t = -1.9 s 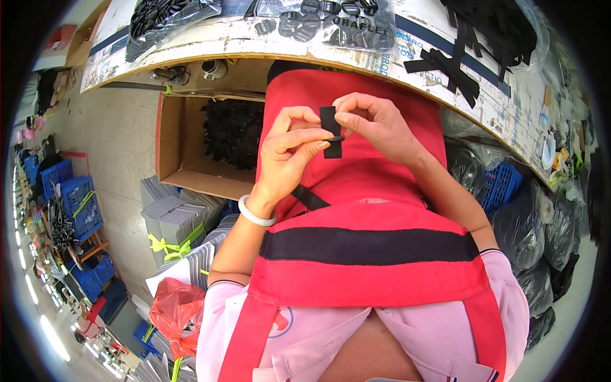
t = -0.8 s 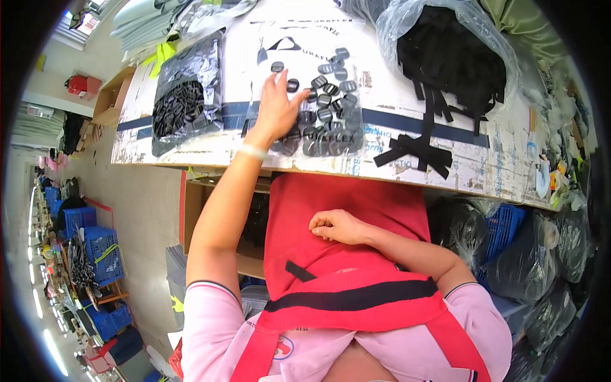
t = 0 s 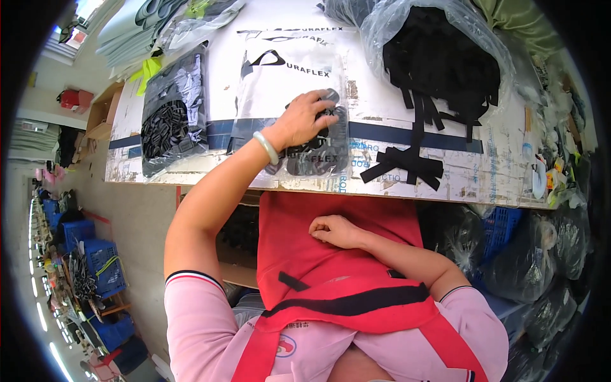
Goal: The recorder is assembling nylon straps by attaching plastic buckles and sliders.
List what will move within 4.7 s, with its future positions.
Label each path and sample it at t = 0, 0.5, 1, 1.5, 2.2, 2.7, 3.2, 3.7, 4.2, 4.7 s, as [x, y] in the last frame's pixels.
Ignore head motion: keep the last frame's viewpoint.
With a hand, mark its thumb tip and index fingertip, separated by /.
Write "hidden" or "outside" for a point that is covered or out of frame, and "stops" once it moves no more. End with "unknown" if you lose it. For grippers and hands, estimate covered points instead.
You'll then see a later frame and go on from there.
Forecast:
handful of black plastic buckles: [327, 103] [315, 114] [291, 188] [307, 247] [313, 249] [311, 258] [316, 251] [314, 246] [305, 232] [304, 235]
black plastic buckle: hidden hidden hidden [322, 231] [328, 226] [326, 237] [329, 229] [327, 216] [323, 213] [320, 216]
black nylon strap: hidden hidden hidden hidden hidden hidden [373, 163] [345, 198] [348, 239] [343, 237]
left hand: [333, 121]/[332, 104] [320, 118]/[312, 113] [283, 159]/[293, 164] [302, 230]/[321, 226] [311, 227]/[329, 230] [317, 235]/[330, 243] [322, 230]/[329, 234] [326, 223]/[330, 222] [322, 224]/[322, 216] [318, 225]/[315, 217]
right hand: [314, 235]/[312, 233] [313, 238]/[312, 236] [307, 228]/[301, 213] [328, 232]/[328, 232] [334, 223]/[331, 229] [332, 235]/[325, 234] [386, 167]/[388, 153] [356, 201]/[357, 201] [334, 219]/[333, 222] [333, 217]/[331, 220]

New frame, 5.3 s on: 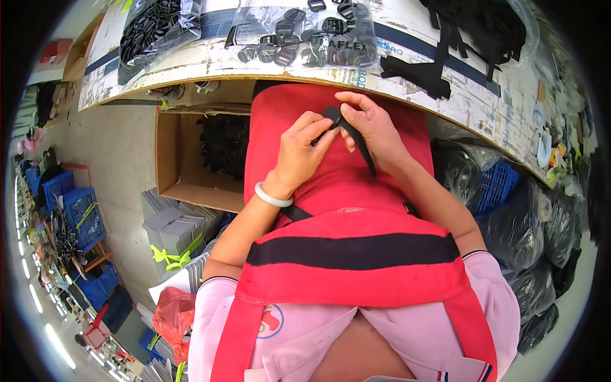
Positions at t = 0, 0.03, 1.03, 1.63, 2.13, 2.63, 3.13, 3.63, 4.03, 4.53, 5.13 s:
handful of black plastic buckles: [316, 139] [315, 139] [312, 150] [301, 152] [302, 163] [304, 164] [305, 170] [250, 183] [292, 170] [299, 176] [311, 161]
black plastic buckle: [330, 115] [330, 114] [327, 118] [333, 162] [336, 174] [337, 174] [338, 180] hidden hidden hidden hidden
black nylon strap: [359, 141] [359, 141] [335, 138] [329, 150] [328, 152] [328, 153] [330, 157] hidden hidden hidden hidden
black plastic buckle: hidden hidden hidden hidden hidden hidden hidden hidden [298, 156] [318, 151] [326, 132]
left hand: [331, 129]/[331, 119] [330, 130]/[331, 119] [323, 125]/[324, 120] [324, 168]/[330, 158] [325, 178]/[333, 169] [327, 178]/[334, 170] [327, 185]/[332, 177] [245, 159]/[246, 145] [292, 140]/[299, 131] [311, 148]/[316, 157] [318, 132]/[327, 141]
right hand: [345, 109]/[339, 107] [345, 110]/[337, 109] [341, 137]/[346, 129] [340, 136]/[336, 140] [337, 139]/[339, 140] [334, 137]/[340, 130] [328, 141]/[329, 133] [288, 160]/[286, 158] [306, 147]/[308, 149] [330, 148]/[324, 140] [413, 67]/[413, 59]

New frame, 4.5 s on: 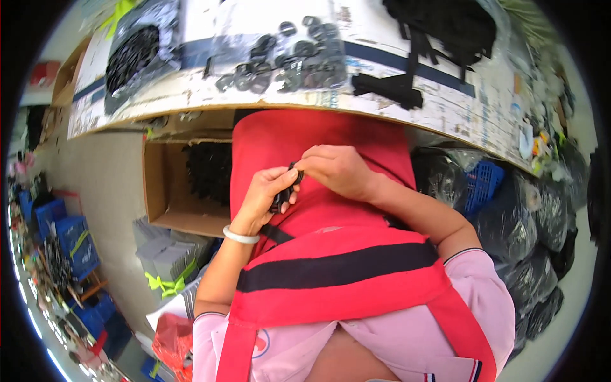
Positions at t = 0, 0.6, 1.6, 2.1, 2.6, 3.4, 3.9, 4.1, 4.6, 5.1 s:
handful of black plastic buckles: [281, 199] [290, 183] [290, 167] [290, 174] [274, 168] [267, 186] [266, 198] [269, 183] [275, 184] [289, 181]
black plastic buckle: [296, 173] [303, 154] [306, 137] [302, 141] [301, 146] [299, 193] hidden hidden hidden hidden
black nylon strap: hidden [375, 75] [334, 169] [316, 147] [307, 156] [296, 173] hidden hidden hidden hidden
black plastic buckle: hidden hidden hidden hidden hidden hidden [272, 193] [291, 170] [284, 158] [306, 153]
left hand: [290, 171]/[296, 179] [295, 155]/[304, 163] [306, 153]/[305, 143] [296, 143]/[303, 144] [298, 157]/[299, 147] [288, 197]/[292, 188] [285, 198]/[279, 158] [288, 183]/[284, 149] [280, 159]/[288, 164] [297, 152]/[304, 161]
right hand: [307, 170]/[301, 163] [384, 80]/[383, 73] [320, 135]/[314, 139] [324, 141]/[320, 139] [313, 141]/[312, 148] [299, 159]/[302, 156] [282, 187]/[279, 188] [298, 167]/[296, 171] [361, 111]/[358, 109] [409, 48]/[416, 49]

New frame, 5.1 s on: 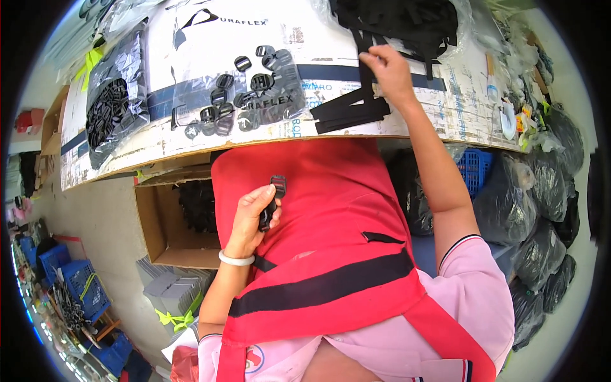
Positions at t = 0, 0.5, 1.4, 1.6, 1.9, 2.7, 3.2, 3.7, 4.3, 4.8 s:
handful of black plastic buckles: [266, 215] [267, 203] [258, 212] [258, 211] [259, 211] [250, 207] [244, 230] [239, 237] stops
black plastic buckle: [278, 186] [273, 162] [266, 177] [260, 178] [265, 178] [261, 180] [274, 211] [267, 216] [249, 239] hidden
black nylon strap: [366, 73] [286, 190] [271, 193] [265, 210] [273, 212] [270, 199] [268, 221] [264, 232] [241, 222] hidden
left hand: [268, 187]/[278, 193] [270, 175]/[277, 168] [263, 187]/[267, 172] [248, 178]/[263, 179] [259, 185]/[268, 184] [259, 189]/[259, 180] [265, 217]/[265, 209] [260, 222]/[259, 216] [241, 243]/[241, 237] [235, 212]/[234, 195]
right hand: [362, 58]/[370, 56] [286, 170]/[287, 179] [278, 173]/[275, 174] [277, 182]/[274, 180] [277, 188]/[274, 183] [278, 190]/[283, 195] [274, 197]/[276, 198] [268, 204]/[264, 201] [250, 201]/[253, 201] [247, 224]/[250, 224]

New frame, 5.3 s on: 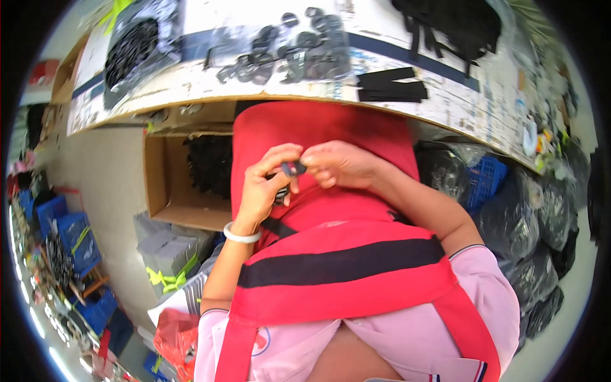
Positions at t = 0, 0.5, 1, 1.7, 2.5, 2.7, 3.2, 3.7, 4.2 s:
handful of black plastic buckles: [281, 195] [285, 178] [290, 179] [288, 155] [293, 171] [288, 170] [272, 163] hidden hidden
black plastic buckle: [293, 168] [294, 150] [302, 149] [311, 135] [306, 142] [299, 136] [299, 138] [308, 177] [264, 189]
black nylon strap: hidden [370, 93] [374, 104] [345, 172] [331, 168] [313, 146] [305, 153] [303, 166] [267, 170]
left hand: [290, 170]/[294, 158] [289, 149]/[299, 151] [296, 148]/[302, 158] [307, 144]/[313, 140] [297, 141]/[308, 143] [293, 136]/[301, 136] [300, 152]/[302, 143] [298, 180]/[303, 173] [249, 186]/[251, 176]
right hand: [306, 157]/[306, 164] [378, 86]/[382, 81] [379, 94]/[384, 84] [326, 145]/[328, 154] [313, 145]/[309, 139] [320, 142]/[321, 142] [314, 142]/[312, 142] [313, 153]/[311, 151] [290, 163]/[290, 154]

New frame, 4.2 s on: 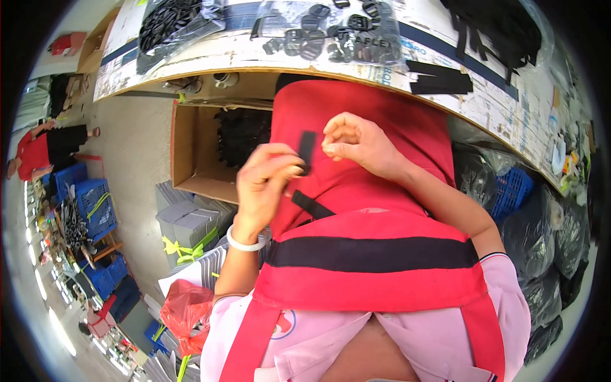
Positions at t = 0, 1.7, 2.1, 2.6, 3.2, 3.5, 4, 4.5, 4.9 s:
handful of black plastic buckles: hidden [337, 156] [337, 156] [338, 155] [315, 147] [301, 141] [310, 148] [310, 153] [310, 157]
black plastic buckle: hidden [348, 134] [349, 133] [352, 131] [318, 115] [325, 118] [331, 120] [329, 125] [324, 123]
black nylon strap: hidden hidden hidden [463, 48] [369, 149] [368, 156] [368, 151] [362, 150] [332, 127]
left hand: [286, 164]/[290, 154] [348, 134]/[355, 133] [348, 135]/[356, 130] [349, 132]/[355, 129] [317, 124]/[323, 132] [325, 130]/[327, 127] [329, 136]/[329, 125] [326, 139]/[326, 127] [317, 123]/[325, 131]
right hand: [331, 145]/[331, 136] [433, 83]/[432, 72] [440, 79]/[440, 70] [460, 49]/[458, 44] [346, 115]/[347, 122] [342, 126]/[343, 136] [341, 115]/[337, 123] [338, 118]/[330, 120] [346, 121]/[340, 118]

